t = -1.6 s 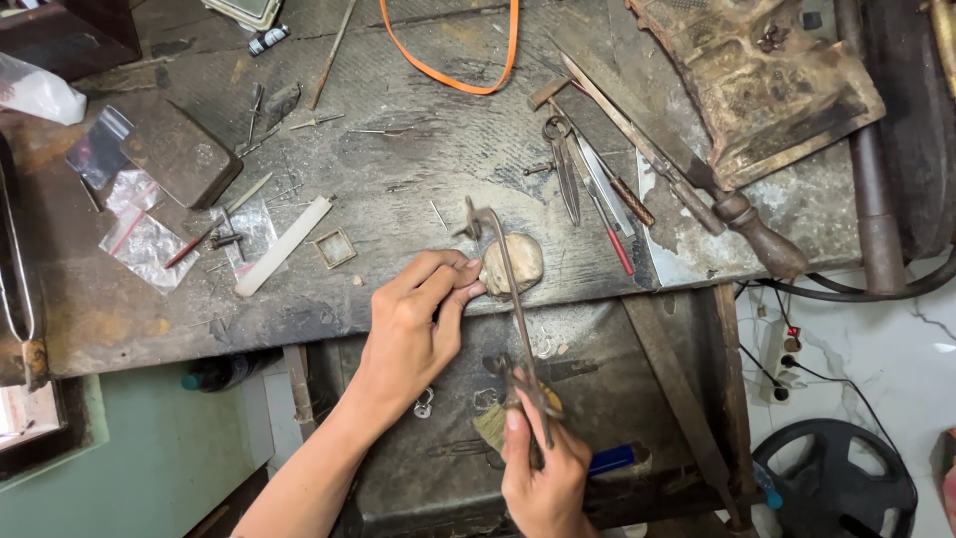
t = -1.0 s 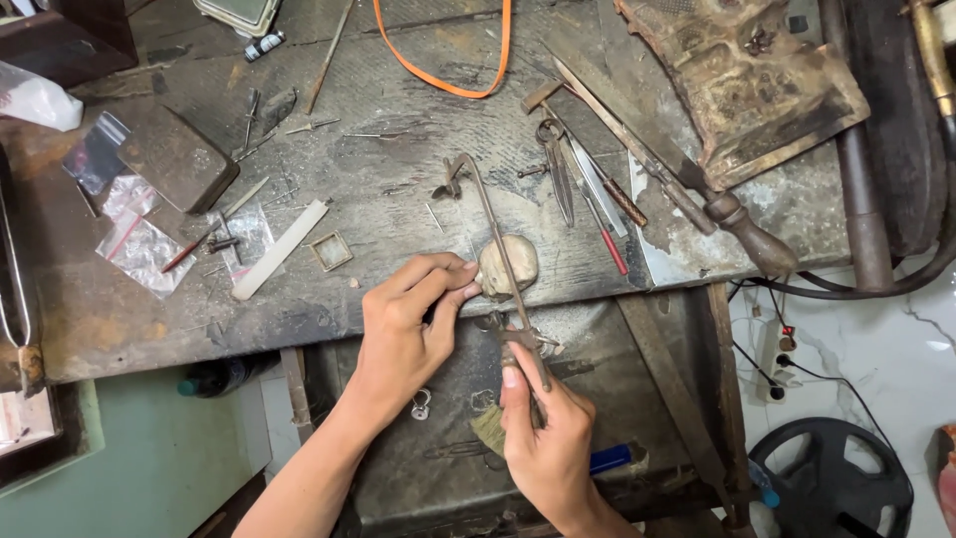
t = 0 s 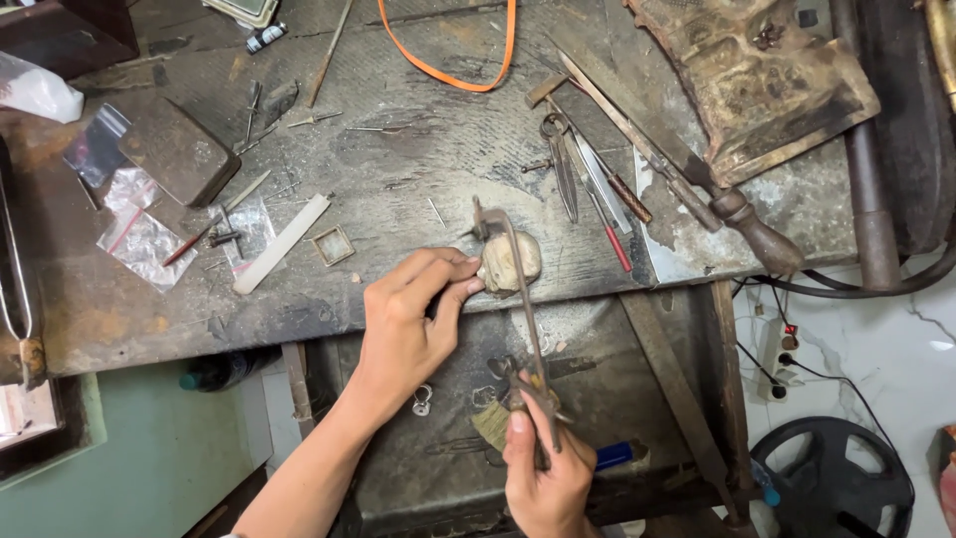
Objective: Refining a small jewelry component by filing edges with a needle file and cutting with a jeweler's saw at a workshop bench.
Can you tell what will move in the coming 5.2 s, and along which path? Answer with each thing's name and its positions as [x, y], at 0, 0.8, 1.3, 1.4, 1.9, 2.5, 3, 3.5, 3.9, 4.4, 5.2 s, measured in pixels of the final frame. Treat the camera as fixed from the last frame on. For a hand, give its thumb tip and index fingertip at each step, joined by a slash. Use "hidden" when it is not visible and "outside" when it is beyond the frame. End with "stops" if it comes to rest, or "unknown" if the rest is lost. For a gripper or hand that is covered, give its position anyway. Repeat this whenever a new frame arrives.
jeweler's saw: [530, 323] [510, 274] [533, 327] [531, 307] [514, 273] [521, 331] [515, 272] [509, 298] [529, 302] [513, 271] [531, 291]
right hand: [518, 419]/[522, 388] [509, 379]/[508, 345] [518, 427]/[525, 391] [520, 408]/[519, 371] [509, 375]/[509, 343] [511, 425]/[514, 396] [509, 375]/[508, 344] [503, 397]/[506, 361] [515, 407]/[515, 373] [507, 376]/[509, 343] [519, 396]/[519, 367]

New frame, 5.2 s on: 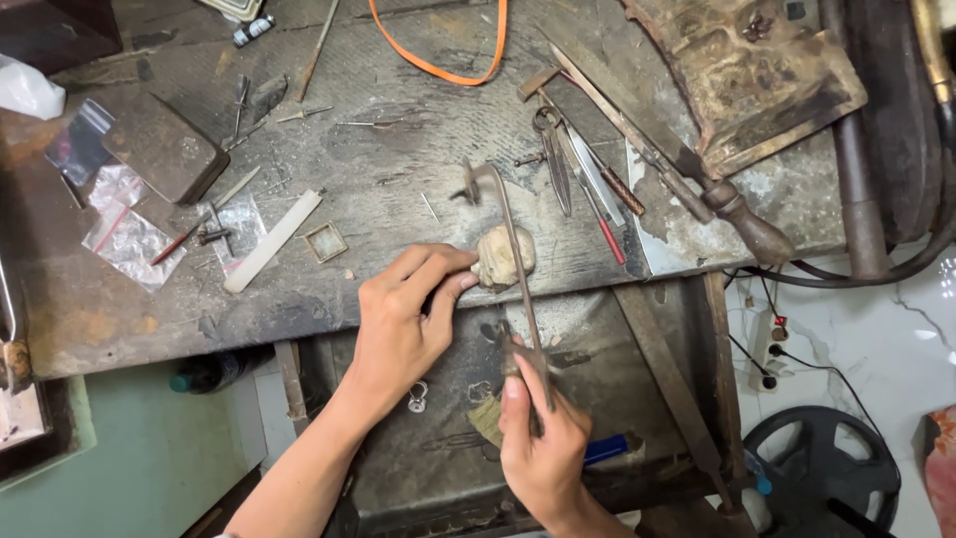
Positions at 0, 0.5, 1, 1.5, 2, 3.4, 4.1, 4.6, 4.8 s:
jeweler's saw: [524, 284] [502, 263] [511, 327] [506, 269] [505, 294] [520, 326] [619, 280] stops
left hand: [468, 270]/[474, 263] [463, 271]/[468, 266] [465, 268]/[467, 266] [464, 271]/[469, 269] [464, 270]/[470, 268] [464, 271]/[467, 273] [464, 271]/[452, 229] [463, 267]/[465, 243] [466, 267]/[456, 253]
right hand: [514, 388]/[514, 360] [499, 366]/[498, 335] [502, 419]/[507, 384] [503, 370]/[501, 339] [500, 390]/[501, 354] [505, 422]/[509, 393] [567, 376]/[576, 343] stops

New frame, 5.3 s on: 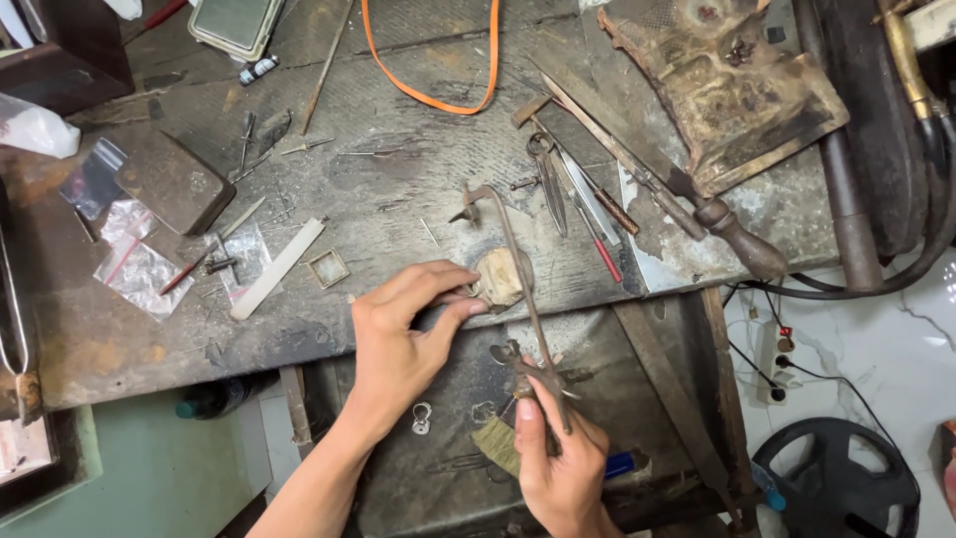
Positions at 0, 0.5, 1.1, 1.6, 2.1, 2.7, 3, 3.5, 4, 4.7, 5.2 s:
jeweler's saw: [530, 303] [515, 292] [505, 289] [504, 288] [504, 289] [484, 294] [484, 303] [497, 341] [505, 284] [505, 333] [506, 286]
left hand: [483, 299]/[475, 281] [469, 294]/[472, 285] [466, 291]/[465, 295] [460, 290]/[461, 305] stops
right hand: [526, 408]/[529, 373] [513, 390]/[513, 363] [504, 385]/[504, 353] [499, 386]/[502, 356] [498, 386]/[501, 355] [491, 387]/[493, 370] [493, 397]/[499, 379] [499, 434]/[508, 403] [501, 385]/[502, 355] [505, 426]/[507, 397] [503, 390]/[503, 360]

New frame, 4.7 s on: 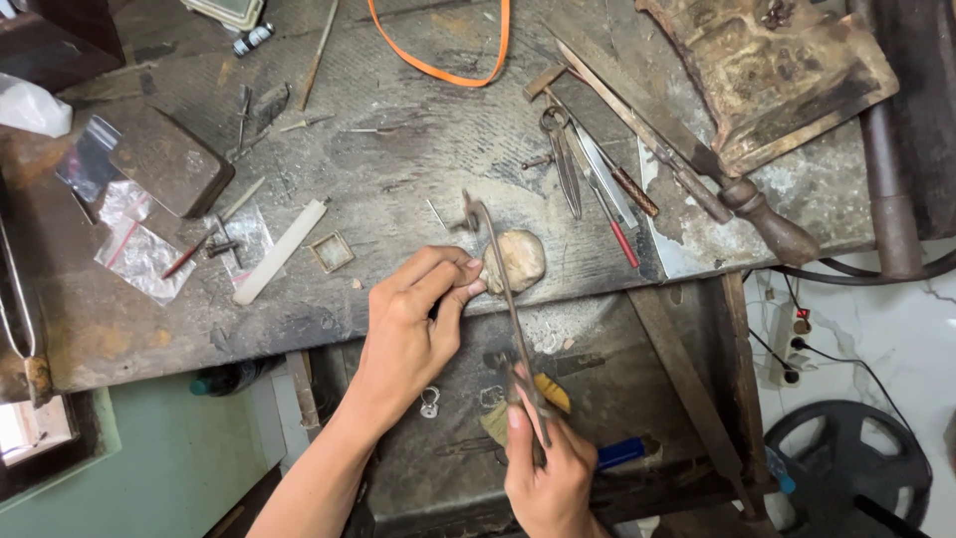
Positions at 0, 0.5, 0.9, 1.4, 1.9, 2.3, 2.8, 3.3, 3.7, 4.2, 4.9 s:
jeweler's saw: [515, 320] [517, 272] [510, 268] [533, 314] [513, 266] [513, 263] [510, 264] [528, 327] [512, 268] [510, 283] [516, 267]
right hand: [515, 415]/[517, 385] [512, 380]/[513, 348] [512, 377]/[513, 343] [523, 423]/[525, 393] [512, 372]/[513, 340] [513, 373]/[513, 341] [511, 373]/[512, 342] [522, 426]/[524, 397] [515, 375]/[514, 343] [511, 385]/[512, 353] [519, 376]/[520, 344]

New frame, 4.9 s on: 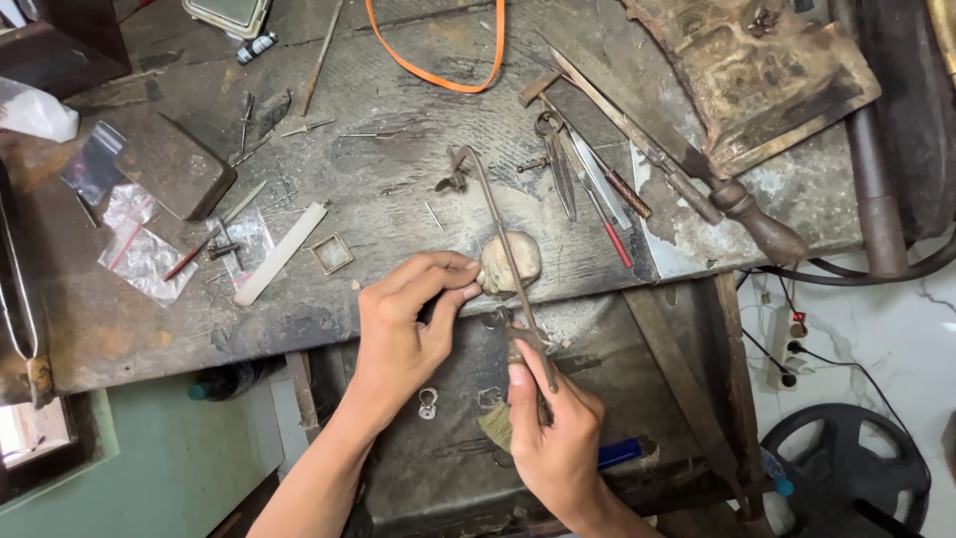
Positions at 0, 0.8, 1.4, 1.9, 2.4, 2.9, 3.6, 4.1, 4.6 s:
jeweler's saw: [512, 267] [504, 264] [520, 323] [502, 262] [501, 260] [501, 270] [511, 269] [503, 263] [532, 313]
right hand: [516, 374]/[516, 343] [510, 370]/[511, 337] [519, 421]/[523, 392] [512, 368]/[510, 336] [508, 367]/[509, 334] [508, 375]/[508, 344] [512, 375]/[513, 342] [508, 372]/[508, 338] [521, 413]/[524, 381]

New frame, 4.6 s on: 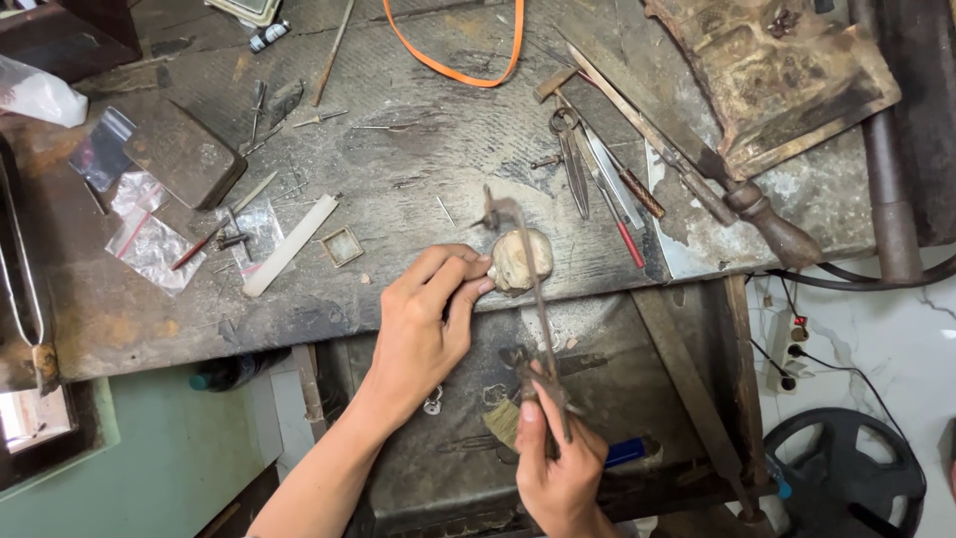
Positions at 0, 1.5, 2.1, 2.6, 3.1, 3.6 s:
jeweler's saw: [542, 311] [524, 269] [515, 264] [538, 309] [516, 263] [524, 311]
right hand: [530, 411]/[532, 378] [524, 374]/[525, 343] [517, 372]/[518, 340] [529, 408]/[534, 378] [519, 371]/[519, 339] [517, 405]/[522, 370]

